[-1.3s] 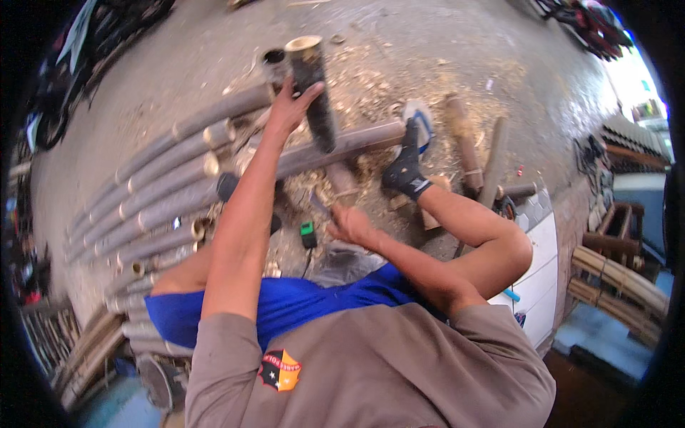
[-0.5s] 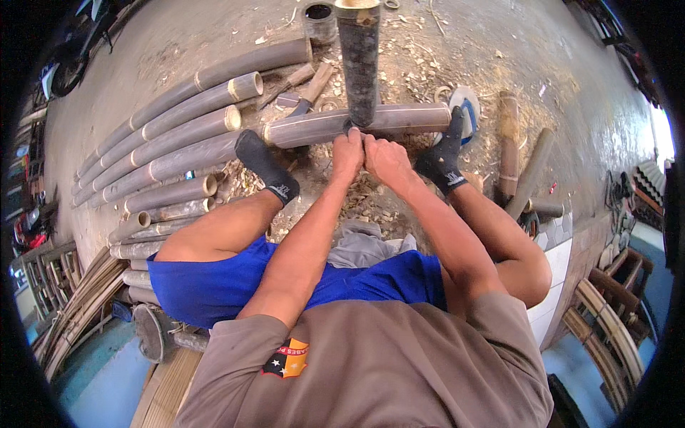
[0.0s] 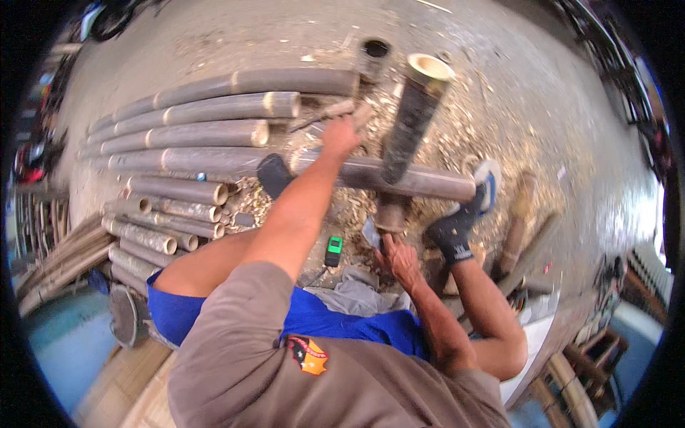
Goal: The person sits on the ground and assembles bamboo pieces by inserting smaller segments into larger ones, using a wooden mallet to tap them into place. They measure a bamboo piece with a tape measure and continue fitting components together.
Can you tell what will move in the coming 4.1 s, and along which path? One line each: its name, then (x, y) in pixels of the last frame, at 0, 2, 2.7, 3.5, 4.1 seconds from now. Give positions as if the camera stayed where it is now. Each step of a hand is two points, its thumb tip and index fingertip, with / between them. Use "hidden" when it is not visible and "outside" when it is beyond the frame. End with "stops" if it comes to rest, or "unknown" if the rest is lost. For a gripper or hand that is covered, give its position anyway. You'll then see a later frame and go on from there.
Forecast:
curved knife with dark handle: (378, 244) (390, 253) stops
curved knife with light wooden handle: (354, 120) (381, 223) (407, 214) (420, 215) (423, 216)
left hand: (358, 136)/(347, 122) (397, 204)/(396, 210) (385, 182)/(382, 199) (401, 192)/(403, 211) (407, 194)/(408, 213)
right hand: (379, 251)/(388, 241) (388, 210)/(381, 213) (395, 207)/(398, 202) (413, 214)/(412, 204) (416, 214)/(417, 205)

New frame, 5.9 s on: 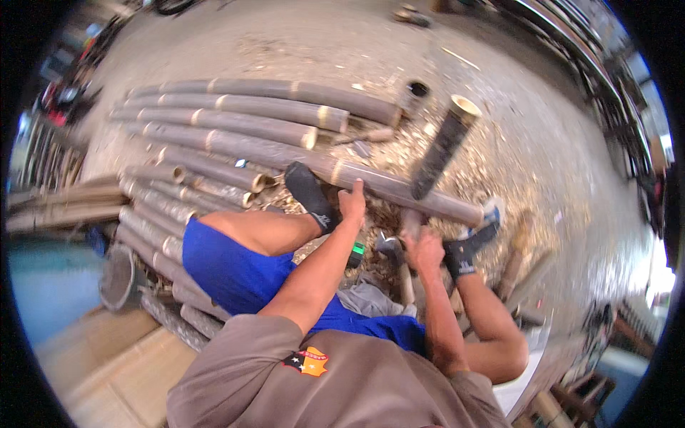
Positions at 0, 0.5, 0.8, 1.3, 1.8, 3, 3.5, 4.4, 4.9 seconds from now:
long bamboo pole: (273, 156) (258, 151) (268, 152) (356, 169) (362, 174) outside outside (566, 158) (480, 182)
short dark mottled bamboo tube: (443, 147) (449, 140) (466, 134) (529, 179) (531, 204) (560, 206) (432, 225) (378, 201) (329, 163)
left hand: (359, 178)/(353, 190) (325, 166)/(331, 180) (276, 160)/(298, 156) (358, 195)/(367, 156) (355, 190)/(359, 158) outside unknown
right hand: (405, 234)/(425, 228) (417, 178)/(446, 176) (432, 177)/(462, 168) (488, 203)/(507, 197) (503, 204)/(521, 206) (550, 195)/(538, 192) unknown

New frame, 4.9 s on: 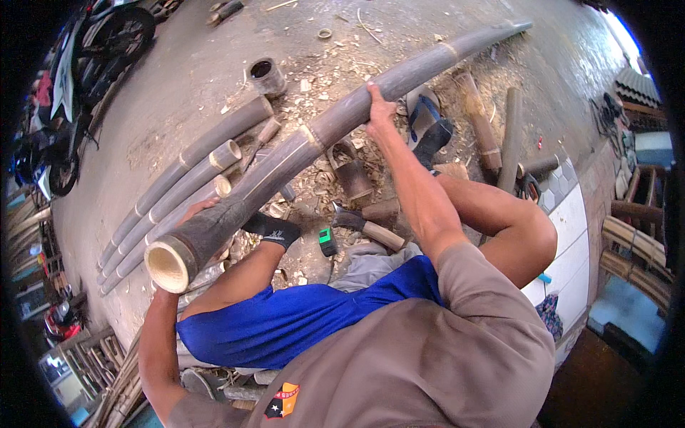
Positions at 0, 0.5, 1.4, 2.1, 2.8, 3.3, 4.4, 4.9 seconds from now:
long bamboo pole: (377, 93) (371, 104) (378, 94) (385, 120) (348, 133) (321, 126) (351, 119) (322, 140)
short dark mottled bamboo tube: (198, 238) (215, 185) (210, 174) (230, 189) (234, 204) (257, 245) (230, 219) (179, 249)
long dark machete: hidden hidden (492, 308) (497, 296) (374, 155) (334, 163) (343, 150) (361, 115)
left hand: (229, 248)/(212, 201) (239, 195)/(227, 180) (225, 170)/(215, 163) (255, 192)/(237, 183) (253, 202)/(224, 184) (275, 244)/(242, 217) (252, 217)/(209, 200) (167, 249)/(154, 240)
right hand: (368, 84)/(381, 91) (403, 115)/(400, 116) (348, 201)/(354, 185) (475, 304)/(480, 307) (389, 182)/(394, 177) (343, 187)/(347, 197) (361, 152)/(374, 161) (372, 134)/(379, 148)

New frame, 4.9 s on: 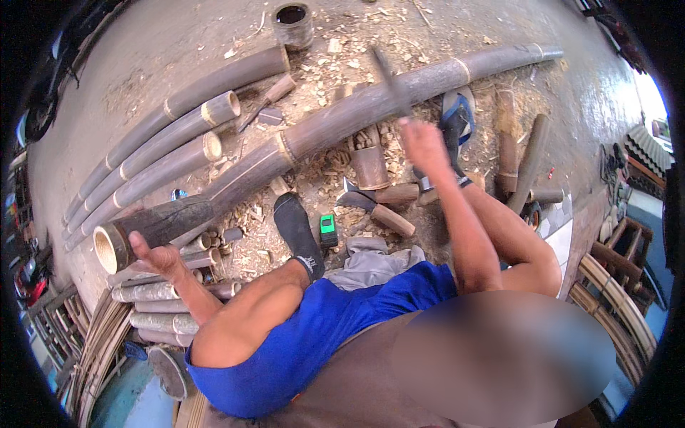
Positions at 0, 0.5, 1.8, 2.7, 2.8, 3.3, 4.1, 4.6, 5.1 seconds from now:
long bamboo pole: (348, 116) (338, 122) (292, 134) (302, 131) (299, 133) (287, 137) (259, 144) (235, 167) (236, 165)
short dark mottled bamboo tube: (152, 230) (147, 239) (108, 256) (109, 255) (107, 255) (102, 247) (82, 244) (89, 249) (89, 249)
long dark machete: (398, 98) (444, 77) (325, 106) (354, 96) (364, 85) (491, 80) (454, 95) (295, 139) (373, 115)
left hand: (138, 235)/(122, 216) (121, 235)/(107, 230) (222, 195)/(217, 154) (215, 199)/(211, 159) (215, 199)/(210, 160) (242, 184)/(228, 139) (227, 177)/(231, 132) (214, 195)/(215, 156) (210, 195)/(210, 157)
right hand: (403, 122)/(405, 138) (449, 98)/(450, 108) (339, 135)/(347, 147) (367, 114)/(377, 128) (380, 107)/(385, 118) (487, 89)/(486, 104) (449, 111)/(438, 125) (316, 161)/(324, 172) (385, 138)/(389, 148)

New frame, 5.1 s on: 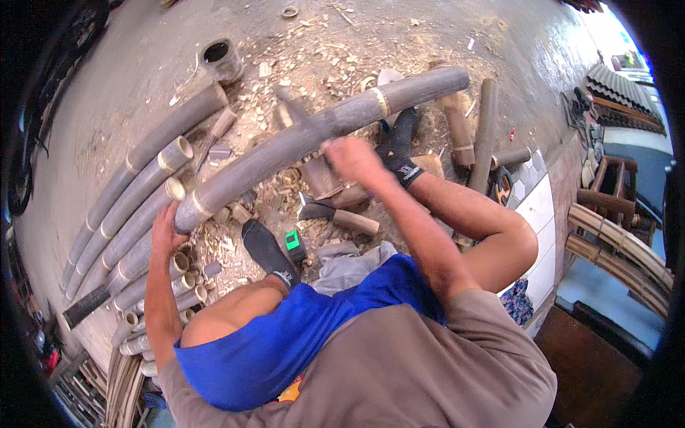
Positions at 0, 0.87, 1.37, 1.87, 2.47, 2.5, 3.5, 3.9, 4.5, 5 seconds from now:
long bamboo pole: (201, 203) (204, 205) (198, 212) (200, 204) (187, 212) (185, 222) (172, 237) (162, 241) (170, 233) (177, 231)
short dark mottled bamboo tube: (87, 306) (87, 300) (89, 317) (82, 307) (76, 306) (80, 321) (80, 330) (74, 338) (73, 333) (76, 327)
long dark machete: (310, 126) (457, 91) (478, 100) hidden hidden hidden hidden hidden hidden (470, 126)
left hand: (183, 237)/(175, 201) (185, 237)/(176, 200) (186, 234)/(177, 200) (194, 229)/(177, 200) (181, 213)/(184, 220) (175, 219)/(179, 224) (240, 198)/(202, 187) (260, 196)/(244, 160) (267, 192)/(252, 154) (261, 196)/(248, 159)
right hand: (326, 145)/(335, 154) (453, 104)/(456, 115) (488, 115)/(489, 124) (467, 80)/(469, 71) (455, 74)/(460, 80) (449, 75)/(456, 82) (317, 188)/(343, 167) (323, 187)/(344, 163) (319, 191)/(339, 165) (316, 199)/(335, 171)

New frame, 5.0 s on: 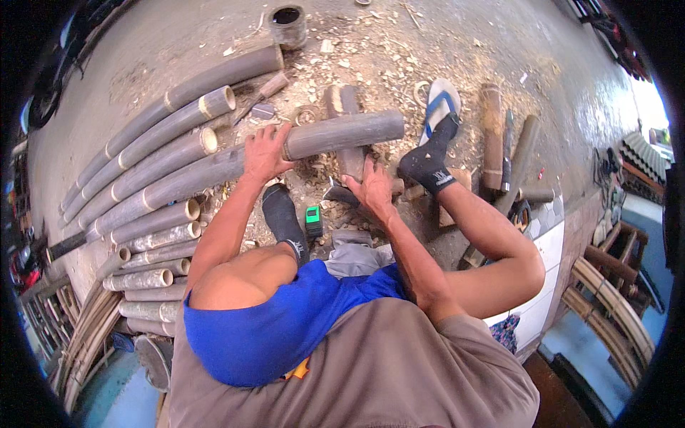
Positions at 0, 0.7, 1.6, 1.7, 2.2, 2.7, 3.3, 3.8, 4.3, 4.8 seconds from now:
short dark mottled bamboo tube: (66, 246) (56, 226) stops
green and black tape measure: (314, 220) (311, 218) (305, 192) (305, 198) (310, 193) (397, 153) (416, 150) (321, 168) (323, 166) (314, 170)
short notched brown bamboo block: (348, 134) (297, 152) stops
left hand: (292, 164)/(289, 124) (300, 163)/(292, 126) (305, 178)/(307, 167) (307, 179)/(306, 166) (305, 186)/(307, 184) (165, 202)/(169, 194) (146, 214)/(149, 212) (189, 191)/(191, 189) (158, 201)/(159, 203) (157, 202)/(158, 201)
right hand: (345, 180)/(369, 159) (306, 229)/(313, 195) (312, 177)/(310, 166) (313, 176)/(307, 175) (313, 197)/(315, 170) (398, 156)/(392, 137) (414, 155)/(408, 135) (329, 169)/(324, 150) (331, 167)/(326, 148) (322, 169)/(316, 149)

